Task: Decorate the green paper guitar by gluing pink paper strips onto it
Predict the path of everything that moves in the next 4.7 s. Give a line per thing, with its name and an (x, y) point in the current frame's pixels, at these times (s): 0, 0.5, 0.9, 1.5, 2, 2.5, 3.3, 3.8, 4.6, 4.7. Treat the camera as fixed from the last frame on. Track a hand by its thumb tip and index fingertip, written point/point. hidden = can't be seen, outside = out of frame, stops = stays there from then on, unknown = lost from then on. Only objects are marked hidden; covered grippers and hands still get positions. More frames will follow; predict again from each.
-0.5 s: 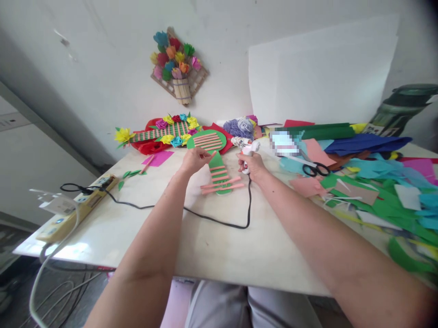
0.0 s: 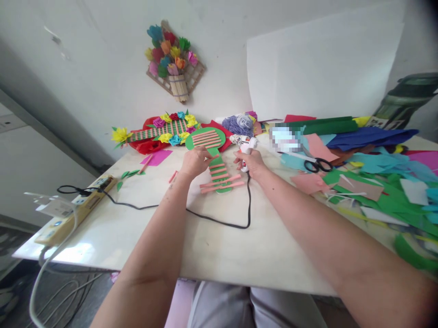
white hot glue gun: (245, 146) (246, 146) (246, 146) (246, 146) (242, 143) (235, 141) (232, 143) stops
left hand: (215, 159)/(213, 161) (212, 160)/(213, 162) (212, 161)/(213, 162) (207, 155)/(208, 154) (208, 162)/(201, 168) (210, 162)/(203, 167) (209, 160)/(203, 165) (205, 155)/(206, 165) (209, 161)/(208, 167) (208, 162)/(207, 168)
right hand: (235, 154)/(237, 154) (235, 154)/(237, 154) (235, 153)/(237, 154) (235, 154)/(237, 154) (231, 148)/(234, 150) (225, 152)/(229, 149) (223, 153)/(225, 152) unknown

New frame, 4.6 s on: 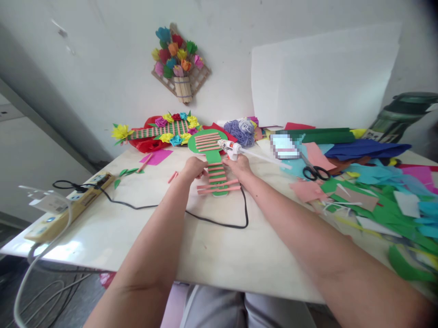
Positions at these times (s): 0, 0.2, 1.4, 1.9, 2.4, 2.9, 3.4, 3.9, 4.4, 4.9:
white hot glue gun: (231, 149) (232, 148) (228, 149) (232, 147) (236, 146) stops
left hand: (209, 164)/(208, 169) (209, 164)/(207, 170) (213, 163)/(201, 158) (211, 159)/(200, 157) (216, 164)/(200, 156) (214, 159)/(198, 152) (210, 157)/(195, 150) (210, 158)/(194, 151) (211, 161)/(194, 149) (215, 160)/(196, 147)

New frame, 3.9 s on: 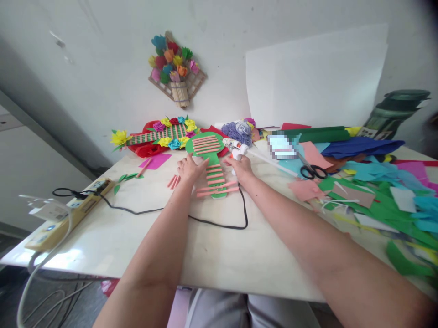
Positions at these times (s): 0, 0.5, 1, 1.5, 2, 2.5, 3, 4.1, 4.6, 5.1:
white hot glue gun: (236, 148) (237, 147) (237, 147) (237, 147) (237, 147) (238, 146) (240, 144) (248, 129) (228, 141) (239, 132)
green paper guitar: (211, 159) (211, 159) (211, 159) (211, 159) (211, 159) (210, 159) (213, 163) (203, 159) (206, 162) (210, 163)
left hand: (208, 161)/(192, 154) (210, 163)/(193, 153) (213, 162)/(194, 151) (209, 163)/(192, 154) (199, 155)/(191, 156) (201, 161)/(201, 161) (207, 162)/(205, 163) (200, 163)/(196, 161) (201, 167)/(201, 168) (181, 177)/(165, 174)
right hand: (226, 157)/(227, 159) (226, 157)/(228, 158) (226, 157)/(228, 158) (226, 157)/(228, 158) (226, 157)/(228, 158) (227, 155)/(229, 156) (227, 152)/(230, 152) (232, 138)/(234, 139) (216, 152)/(219, 154) (224, 145)/(227, 146)

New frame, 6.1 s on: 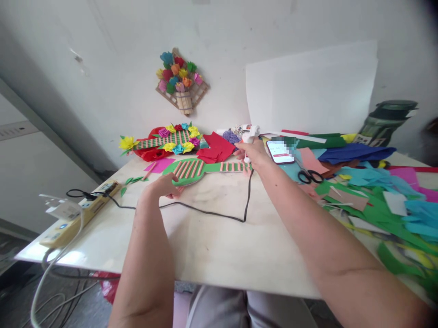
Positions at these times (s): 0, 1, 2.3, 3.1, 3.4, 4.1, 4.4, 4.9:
white hot glue gun: (249, 134) (246, 139) (233, 144) (229, 148) stops
pink paper strip: (173, 194) (216, 183) (212, 181) (215, 171) (217, 171) stops
pink paper strip: (179, 191) (226, 189) stops
left hand: (177, 195)/(178, 183) (207, 174)/(206, 171) (217, 178)/(210, 180) (217, 171)/(217, 173) (218, 171)/(219, 173) (218, 173)/(219, 174) (216, 172)/(219, 172) (218, 175)/(220, 176)
right hand: (235, 144)/(238, 141) (232, 148)/(235, 145) (225, 158)/(228, 157) (218, 162)/(222, 161) stops

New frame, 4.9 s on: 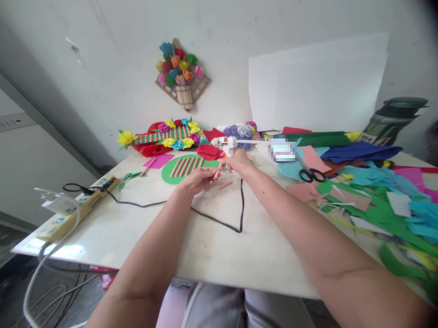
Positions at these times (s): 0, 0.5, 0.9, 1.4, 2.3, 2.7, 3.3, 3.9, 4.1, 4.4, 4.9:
white hot glue gun: (227, 144) (228, 141) (231, 140) (234, 137) (230, 141) (225, 146) (224, 149) (225, 148) (226, 148) (224, 149) (224, 151)
pink paper strip: (218, 170) (205, 163) (194, 162) (204, 168) (204, 164) stops
left hand: (218, 172)/(219, 173) (205, 165)/(205, 167) (194, 162)/(193, 163) (205, 168)/(204, 170) (204, 165)/(204, 164) stops
right hand: (219, 160)/(222, 157) (219, 154)/(222, 154) (221, 151)/(225, 155) (224, 149)/(228, 151) (222, 151)/(229, 157) (220, 156)/(229, 163) (220, 160)/(229, 165) (220, 158)/(232, 164) (220, 157)/(233, 163) (220, 159)/(231, 164) (220, 162)/(229, 166)

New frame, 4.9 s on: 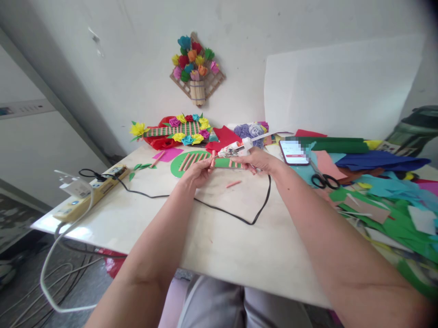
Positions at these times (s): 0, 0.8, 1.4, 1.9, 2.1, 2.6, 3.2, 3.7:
white hot glue gun: (236, 149) (235, 153) (234, 153) (237, 149) (237, 149) (235, 153) (237, 146) (258, 136)
right hand: (231, 160)/(240, 164) (231, 164)/(242, 167) (230, 164)/(243, 166) (231, 160)/(242, 164) (231, 160)/(241, 164) (231, 165)/(241, 166) (232, 157)/(243, 162) (247, 141)/(252, 145)

